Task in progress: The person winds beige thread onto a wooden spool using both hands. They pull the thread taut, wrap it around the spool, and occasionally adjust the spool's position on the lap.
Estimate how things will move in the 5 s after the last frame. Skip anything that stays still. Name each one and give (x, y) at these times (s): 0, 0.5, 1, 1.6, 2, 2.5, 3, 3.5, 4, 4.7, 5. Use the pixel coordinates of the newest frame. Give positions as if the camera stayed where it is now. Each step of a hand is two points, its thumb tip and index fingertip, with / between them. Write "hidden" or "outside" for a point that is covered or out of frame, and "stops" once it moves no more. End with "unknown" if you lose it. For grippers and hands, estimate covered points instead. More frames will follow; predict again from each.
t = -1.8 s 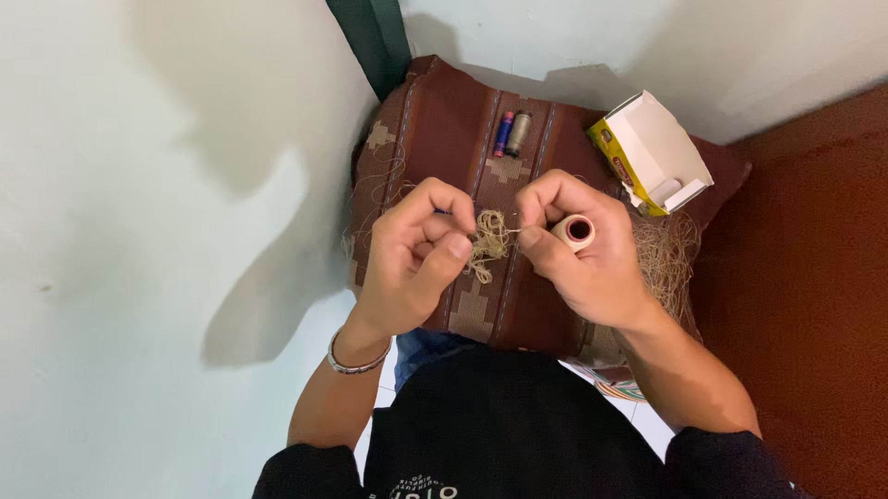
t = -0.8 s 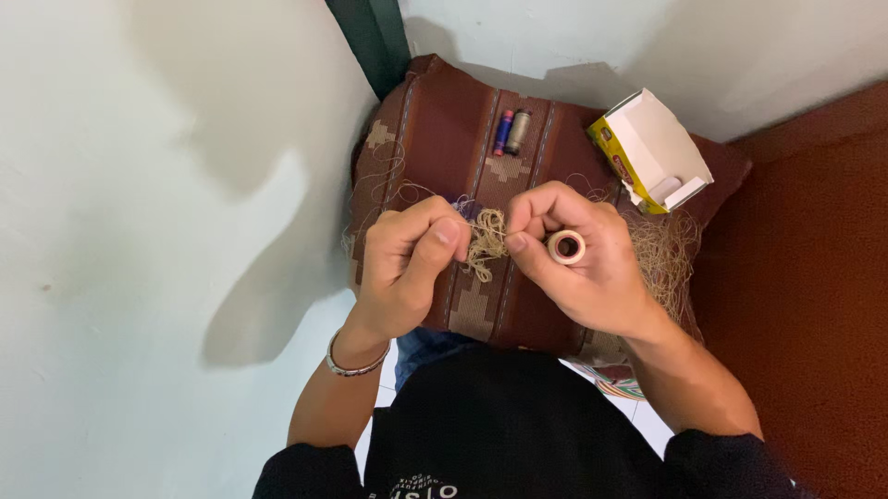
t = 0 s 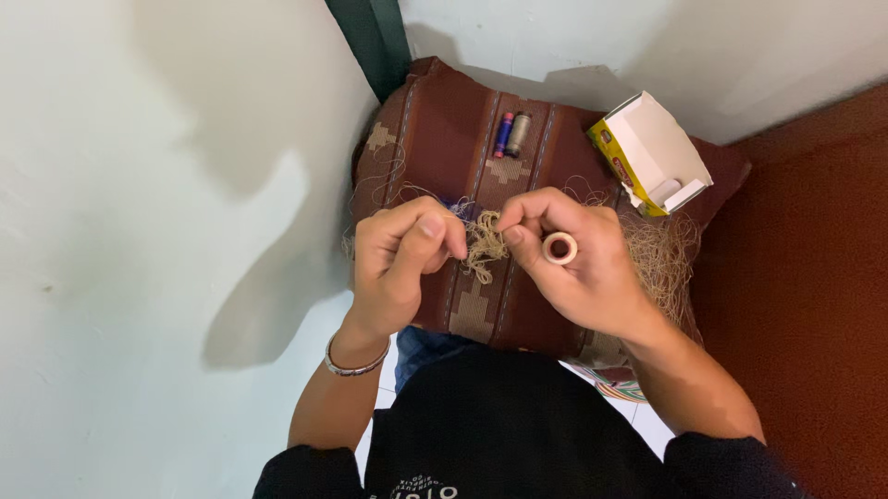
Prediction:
beige thread spool: (559, 248) (558, 263) (576, 257) (557, 258) (573, 238) (577, 237) (724, 127) (607, 150) (557, 178) (599, 136) (558, 204)
beige thread strand: (476, 226) (462, 238) (479, 245) (474, 247) (501, 248) (482, 236) (467, 132) (465, 169) (441, 173) (512, 177) (481, 194)
left hand: (435, 216)/(453, 253) (425, 212)/(457, 249) (425, 215)/(416, 263) (445, 212)/(473, 194) (475, 229)/(449, 267) (429, 209)/(425, 252) (327, 110)/(355, 125) (411, 146)/(397, 96) (487, 194)/(529, 161) (456, 184)/(447, 204) (443, 174)/(439, 191)
right hand: (509, 232)/(508, 226) (501, 272)/(485, 270) (524, 271)/(521, 288) (517, 263)/(510, 286) (533, 258)/(540, 272) (534, 231)/(525, 260) (683, 115)/(709, 77) (593, 174)/(581, 140) (559, 197)/(541, 171) (618, 142)/(597, 134) (553, 207)/(541, 191)

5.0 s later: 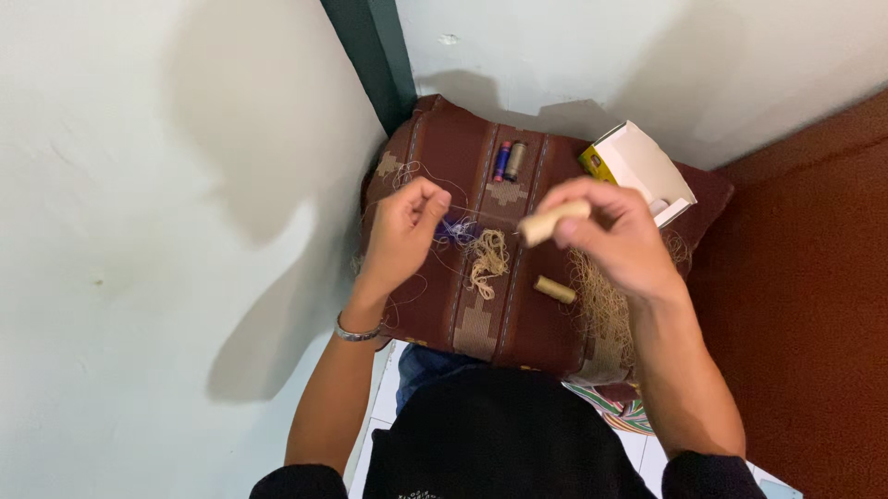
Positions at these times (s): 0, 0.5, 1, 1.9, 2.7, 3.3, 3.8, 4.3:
beige thread spool: (554, 222) (575, 163) (521, 237) (528, 230) (514, 302) (539, 220) (500, 282) (502, 303)
beige thread strand: (483, 215) (539, 221) (488, 229) (499, 246) (484, 272) (507, 252) (470, 276) (469, 293)
left hand: (447, 197)/(443, 213) (516, 265)/(507, 273) (482, 219)/(476, 227) (501, 264)/(494, 261) (481, 255)/(477, 251) (490, 275)/(485, 272) (465, 268)/(456, 269) (467, 281)/(465, 269)
right hand: (549, 224)/(538, 210) (569, 168)/(587, 153) (518, 249)/(526, 229) (531, 245)/(538, 217) (517, 305)/(514, 286) (557, 216)/(552, 204) (503, 291)/(514, 273) (513, 305)/(513, 279)

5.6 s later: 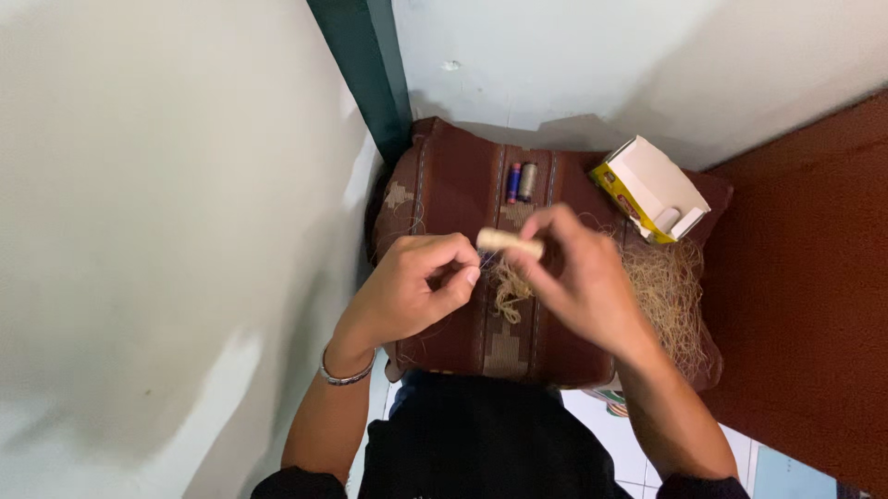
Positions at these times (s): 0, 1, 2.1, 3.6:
beige thread spool: (509, 245) (489, 263) (494, 291) (495, 307)
beige thread strand: (483, 262) (445, 291) (459, 288) (458, 298)
left hand: (475, 275)/(463, 278) (433, 312)/(427, 310) (452, 284)/(445, 288) (446, 296)/(439, 307)
right hand: (517, 259)/(531, 242) (498, 276)/(513, 256) (502, 302)/(505, 283) (504, 314)/(506, 302)

